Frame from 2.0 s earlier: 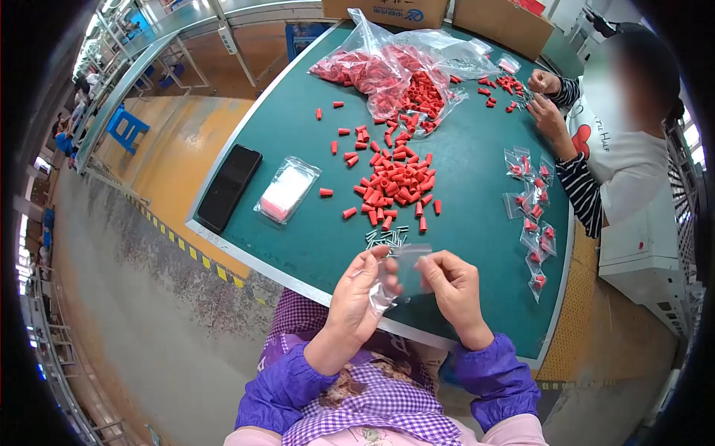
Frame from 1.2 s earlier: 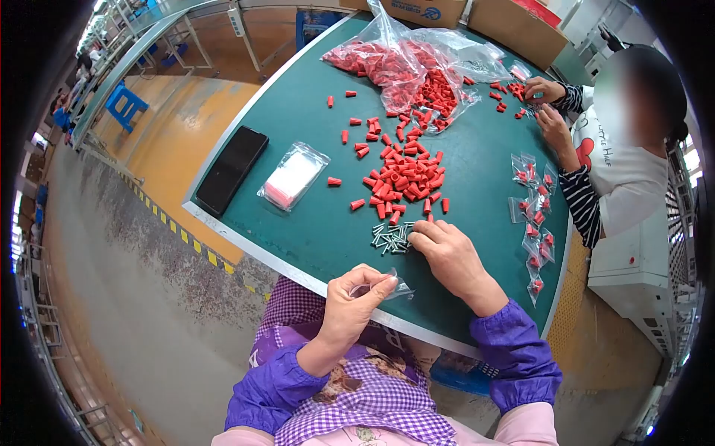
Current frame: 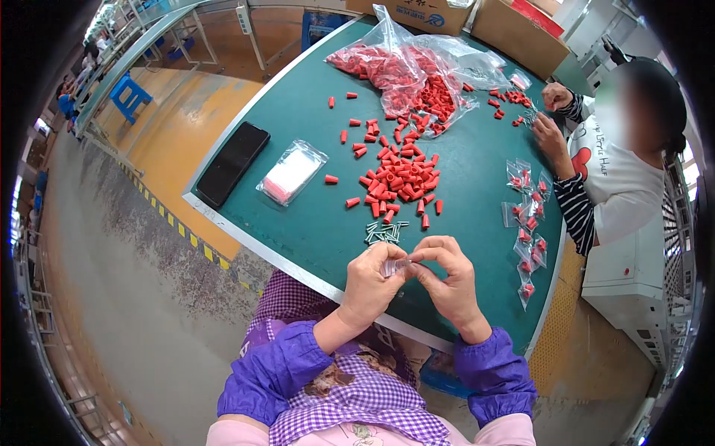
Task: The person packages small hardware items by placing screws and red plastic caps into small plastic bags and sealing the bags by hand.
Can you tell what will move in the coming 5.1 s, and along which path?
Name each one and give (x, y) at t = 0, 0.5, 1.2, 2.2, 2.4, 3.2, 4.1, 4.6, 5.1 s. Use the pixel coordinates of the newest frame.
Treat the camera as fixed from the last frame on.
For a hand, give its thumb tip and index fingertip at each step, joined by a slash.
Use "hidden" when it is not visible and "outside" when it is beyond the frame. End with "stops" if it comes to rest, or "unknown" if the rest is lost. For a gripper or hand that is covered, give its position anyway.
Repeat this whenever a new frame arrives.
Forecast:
small clear zip bag: (394, 268) (398, 261) (404, 236) (423, 231) (425, 228) (410, 223) (392, 227) (391, 225) (395, 236)
red plastic cap: (425, 221) (425, 221) (425, 221) hidden hidden hidden (402, 205) hidden hidden
left hand: (411, 267)/(401, 258) (419, 265)/(412, 251) (429, 241)/(421, 230) (434, 226)/(422, 208) (434, 228)/(419, 207) (426, 222)/(411, 204) (408, 225)/(400, 205) (403, 227)/(401, 201) (410, 232)/(413, 215)
right hand: (412, 268)/(415, 255) (425, 226)/(445, 198) (432, 217)/(437, 209) (437, 222)/(439, 210) (442, 223)/(445, 211) (453, 203)/(458, 191) (416, 218)/(419, 204) (397, 223)/(397, 217) (415, 221)/(412, 219)

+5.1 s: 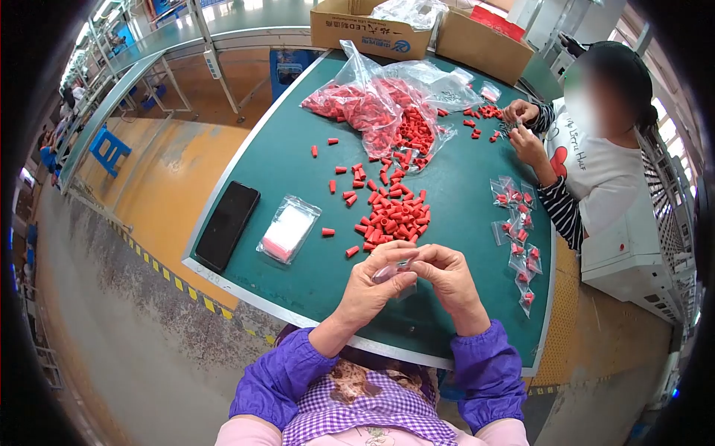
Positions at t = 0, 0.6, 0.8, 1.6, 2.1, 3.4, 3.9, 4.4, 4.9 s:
small clear zip bag: (397, 275) (405, 272) (411, 269) (407, 279) (503, 236) stops
small clear zip bag: hidden hidden hidden hidden (390, 287) (379, 286) (374, 291) (360, 288) (367, 287)
left hand: (413, 276)/(413, 259) (396, 270)/(399, 268) (406, 266)/(404, 261) (414, 271)/(413, 269) (382, 252)/(400, 245) (377, 271)/(374, 272) (375, 273)/(375, 266) (378, 282)/(373, 279) (382, 284)/(381, 282)
right hand: (416, 264)/(412, 263) (424, 256)/(421, 256) (429, 253)/(426, 255) (420, 261)/(419, 265) (451, 246)/(456, 242) (413, 268)/(411, 254) (410, 273)/(403, 263) (409, 268)/(411, 264) (418, 269)/(421, 263)

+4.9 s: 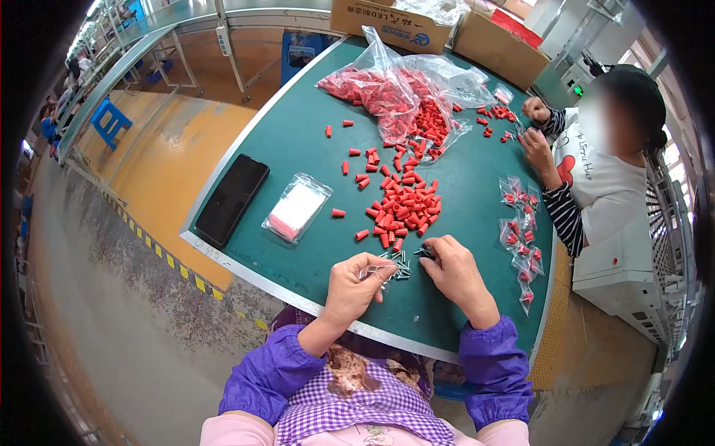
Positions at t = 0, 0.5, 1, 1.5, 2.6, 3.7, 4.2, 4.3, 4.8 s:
small clear zip bag: (378, 272) (380, 268) (383, 266) (375, 262) (381, 268) (408, 267) hidden hidden hidden
left hand: (393, 270)/(392, 267) (397, 270)/(389, 263) (399, 270)/(390, 259) (392, 262)/(384, 253) (397, 263)/(399, 248) (405, 262)/(403, 259) (375, 237)/(396, 230) (381, 241)/(402, 231) (396, 260)/(402, 246)
right hand: (428, 258)/(431, 252) (418, 249)/(418, 246) (409, 243)/(410, 233) (400, 246)/(399, 234) (405, 255)/(407, 246) (413, 260)/(415, 259) (454, 241)/(453, 242) (392, 263)/(392, 259) (408, 263)/(403, 268)

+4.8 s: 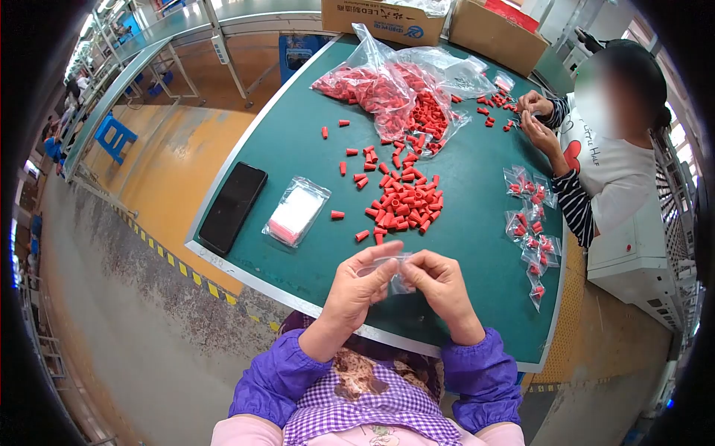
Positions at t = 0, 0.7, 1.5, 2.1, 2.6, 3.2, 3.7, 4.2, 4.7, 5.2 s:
small clear zip bag: (399, 274) (375, 276) (382, 274) (390, 272) (387, 271) (358, 271) (355, 269) (364, 269) (388, 265) (398, 258)
red plastic cap: (379, 239) (379, 239) (379, 239) (379, 239) (379, 239) (371, 247) (363, 257) hidden hidden hidden
small silver screws: hidden (411, 263) (412, 262) (416, 253) (389, 263) hidden hidden hidden hidden hidden
left hand: (393, 261)/(400, 246) (382, 260)/(377, 262) (389, 275)/(385, 273) (398, 272)/(393, 269) (394, 270)/(390, 262) (375, 272)/(367, 261) (376, 263)/(371, 253) (383, 268)/(378, 248) (389, 265)/(394, 239) (385, 258)/(385, 254)
right hand: (407, 263)/(403, 268) (418, 262)/(421, 259) (424, 263)/(423, 262) (414, 256)/(417, 250) (397, 272)/(401, 261) (376, 240)/(381, 233) (367, 264)/(370, 253) (376, 264)/(374, 254) (399, 253)/(395, 249) (411, 243)/(410, 242)

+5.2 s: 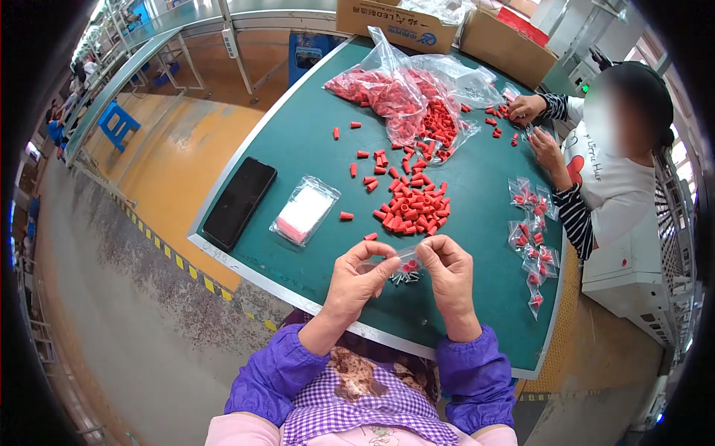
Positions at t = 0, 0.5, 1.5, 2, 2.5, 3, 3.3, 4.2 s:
small clear zip bag: (408, 262) (434, 252) hidden hidden hidden hidden hidden hidden
small clear zip bag: hidden (385, 285) (393, 279) (377, 271) (374, 270) (380, 267) (381, 268) (358, 262)
left hand: (396, 261)/(395, 257) (387, 247)/(398, 237) (391, 265)/(403, 250) (383, 265)/(383, 262) (377, 269)/(376, 265) (384, 272)/(381, 258) (384, 272)/(385, 257) (364, 268)/(361, 253)
right hand: (421, 247)/(420, 247) (449, 239)/(448, 239) (401, 271)/(397, 268) (431, 251)/(428, 251) (421, 277)/(422, 266) (420, 270)/(422, 268) (420, 271)/(423, 269) (370, 236)/(366, 230)

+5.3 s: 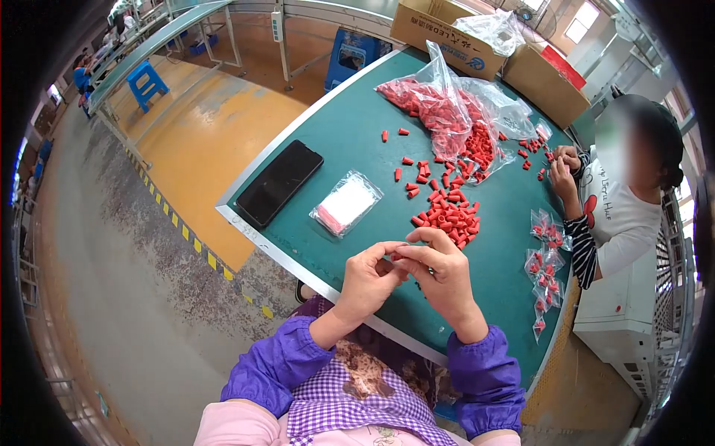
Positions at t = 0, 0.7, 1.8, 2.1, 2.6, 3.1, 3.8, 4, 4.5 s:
small clear zip bag: (395, 258) (442, 278) (456, 273) (543, 260) hidden hidden hidden hidden hidden
clear pack of small zip bags: (346, 204) (346, 204) (346, 204) (346, 204) (365, 217) (393, 260) (424, 251) (418, 252) (429, 261)
left hand: (410, 263)/(406, 247) (439, 270)/(449, 258) (440, 272)/(439, 270) (386, 226)/(370, 184) (361, 236)/(348, 191) (384, 278)/(381, 233) (383, 237)/(420, 245) (377, 229)/(403, 237) (399, 254)/(414, 240)
right hand: (405, 259)/(404, 249) (455, 268)/(452, 266) (471, 259)/(467, 260) (551, 255)/(554, 249) (457, 255)/(460, 244) (419, 259)/(420, 254) (458, 246)/(457, 239) (450, 261)/(452, 250) (464, 276)/(453, 265)

